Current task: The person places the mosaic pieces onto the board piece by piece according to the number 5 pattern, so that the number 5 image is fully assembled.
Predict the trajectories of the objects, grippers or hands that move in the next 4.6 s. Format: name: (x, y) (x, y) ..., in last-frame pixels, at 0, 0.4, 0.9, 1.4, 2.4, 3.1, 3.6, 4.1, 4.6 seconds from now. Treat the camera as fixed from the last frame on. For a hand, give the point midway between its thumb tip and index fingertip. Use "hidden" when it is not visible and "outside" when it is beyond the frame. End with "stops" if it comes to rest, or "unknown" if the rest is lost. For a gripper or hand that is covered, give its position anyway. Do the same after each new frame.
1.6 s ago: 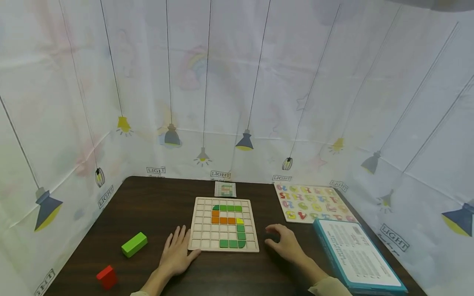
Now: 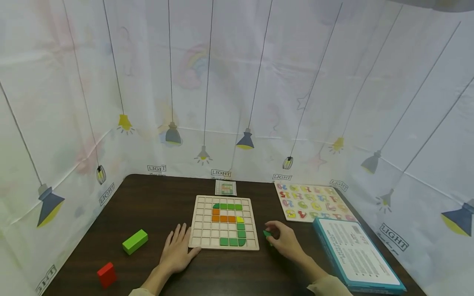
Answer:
dark green quarter-circle mosaic piece: (267, 234) (237, 233) (218, 239) stops
light green square mosaic piece: (273, 242) (273, 242) (273, 242) (273, 242) hidden (273, 242) (270, 235) (245, 230) (220, 232)
right hand: (273, 228) (244, 227) (225, 231) (223, 233) (265, 224) (279, 233) (276, 228) (252, 224) (229, 225)

